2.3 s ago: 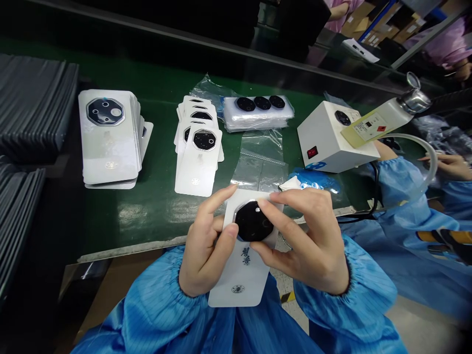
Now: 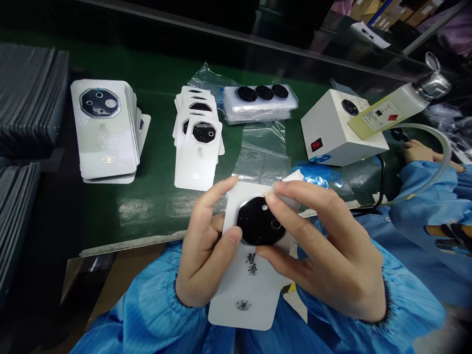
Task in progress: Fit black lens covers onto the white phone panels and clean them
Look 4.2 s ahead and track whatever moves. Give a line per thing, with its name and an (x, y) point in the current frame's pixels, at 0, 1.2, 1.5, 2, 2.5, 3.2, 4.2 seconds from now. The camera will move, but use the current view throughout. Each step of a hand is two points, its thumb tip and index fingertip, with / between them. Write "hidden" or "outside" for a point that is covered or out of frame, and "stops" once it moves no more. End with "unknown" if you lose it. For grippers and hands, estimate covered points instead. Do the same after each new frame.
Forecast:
white phone panel with black lens cover: (251, 256) (250, 257) (249, 257) (248, 247) (246, 245) (243, 234) (204, 176)
left hand: (241, 225)/(234, 177) (252, 225)/(235, 173) (249, 225)/(235, 175) stops
right hand: (260, 246)/(266, 204) (263, 238)/(267, 198) (263, 240)/(266, 200) (274, 230)/(280, 185) (272, 203)/(289, 215) (256, 216)/(257, 216) (252, 175)/(249, 174)

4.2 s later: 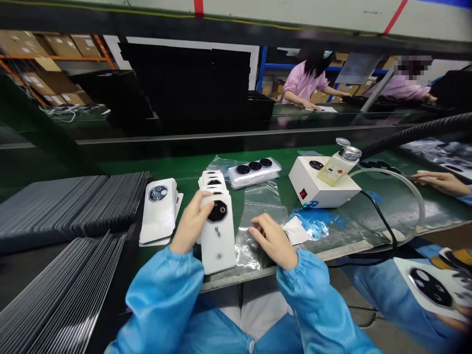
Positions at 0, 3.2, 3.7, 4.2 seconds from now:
white phone panel with black lens cover: (218, 232) (219, 220) (211, 213) (207, 206)
stack of white panels with black lens covers: (212, 187) (212, 187) (204, 207) (209, 210)
small white cleaning cloth: (296, 231) (272, 203) stops
right hand: (251, 226)/(250, 226) (260, 202)/(263, 195) (208, 212)/(213, 191) (206, 206)/(212, 182)

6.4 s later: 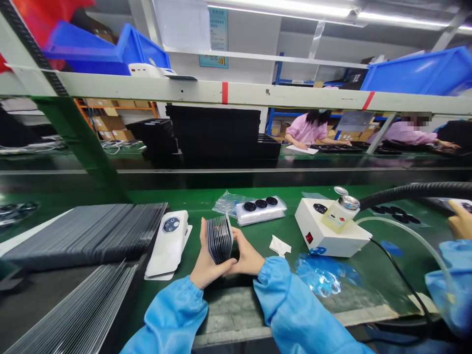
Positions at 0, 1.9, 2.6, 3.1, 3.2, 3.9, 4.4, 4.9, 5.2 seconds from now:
stack of white panels with black lens covers: (219, 239) (258, 184) stops
stack of white panels without lens covers: (167, 244) hidden (176, 235) (180, 250) (224, 266) (243, 263) (205, 235) (187, 225) (179, 234)
left hand: (234, 257)/(204, 219) (234, 180)/(232, 176) (192, 226)/(186, 217) (203, 223)/(201, 212) (234, 231)/(231, 219) (245, 238)/(246, 233) (209, 217)/(207, 211) (185, 209)/(179, 203) (183, 215)/(176, 207)
right hand: (222, 280)/(225, 239) (231, 261)/(231, 252) (224, 277)/(222, 265) (227, 272)/(225, 259) (234, 256)/(232, 237) (249, 243)/(245, 231) (250, 215)/(252, 206) (241, 211)/(242, 204) (241, 208)/(242, 202)

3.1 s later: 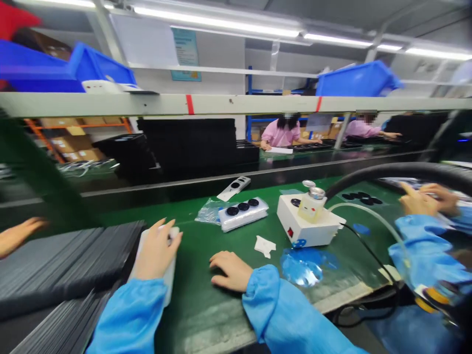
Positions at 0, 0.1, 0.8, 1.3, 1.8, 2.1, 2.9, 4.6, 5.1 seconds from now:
stack of white panels without lens covers: (156, 265) (204, 273) (224, 267) (186, 246) (166, 239) (158, 249) (150, 261) stops
clear sheet of black lens covers: (243, 206) (243, 206) (243, 206) (243, 206) (245, 206) (245, 206) (239, 209) (224, 230) hidden
left hand: (183, 234)/(179, 223) (214, 237)/(212, 225) (226, 242)/(228, 236) (190, 227)/(187, 221) (163, 223)/(156, 217) (161, 229)/(153, 222) (215, 234)/(217, 226) (209, 224)/(212, 227) (200, 218)/(205, 225)
right hand: (211, 280)/(209, 268) (216, 262)/(214, 243) (230, 246)/(227, 234) (232, 218)/(234, 209) (224, 216)/(224, 209) (223, 213)/(225, 207) (218, 205)/(219, 201) unknown

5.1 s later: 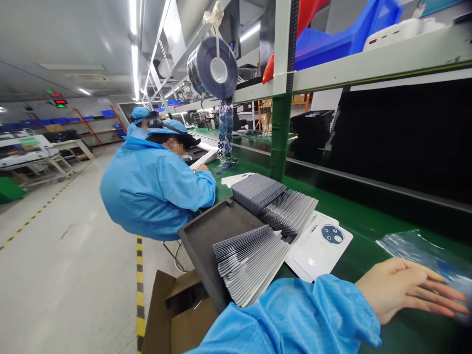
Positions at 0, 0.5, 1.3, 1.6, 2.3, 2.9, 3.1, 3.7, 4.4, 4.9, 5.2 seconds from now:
left hand: (436, 270)/(439, 288) (431, 283)/(433, 282) outside outside outside outside outside outside outside outside outside

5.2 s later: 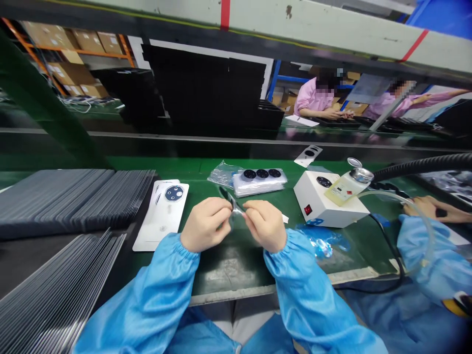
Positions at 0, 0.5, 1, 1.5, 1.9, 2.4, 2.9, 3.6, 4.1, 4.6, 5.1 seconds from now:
clear sheet of black lens covers: (234, 206) (235, 259) (249, 262) (234, 242) (241, 264) (240, 264) (242, 264) (238, 261) stops
left hand: (228, 220)/(234, 224) (205, 341)/(215, 340) (226, 345)/(229, 327) (220, 321)/(229, 319) (215, 331)/(219, 326) (230, 331)/(229, 333) (275, 324)/(277, 326) (269, 317)/(269, 319) (262, 321)/(267, 324) (257, 342)/(264, 331) (252, 340)/(261, 335)
right hand: (246, 216)/(243, 220) (256, 302)/(254, 308) (259, 313)/(256, 321) (232, 262)/(225, 248) (249, 325)/(237, 298) (252, 311)/(243, 301) (281, 311)/(272, 309) (272, 317)/(267, 317) (271, 311)/(268, 314) (263, 324)/(266, 330) (263, 324)/(265, 335)

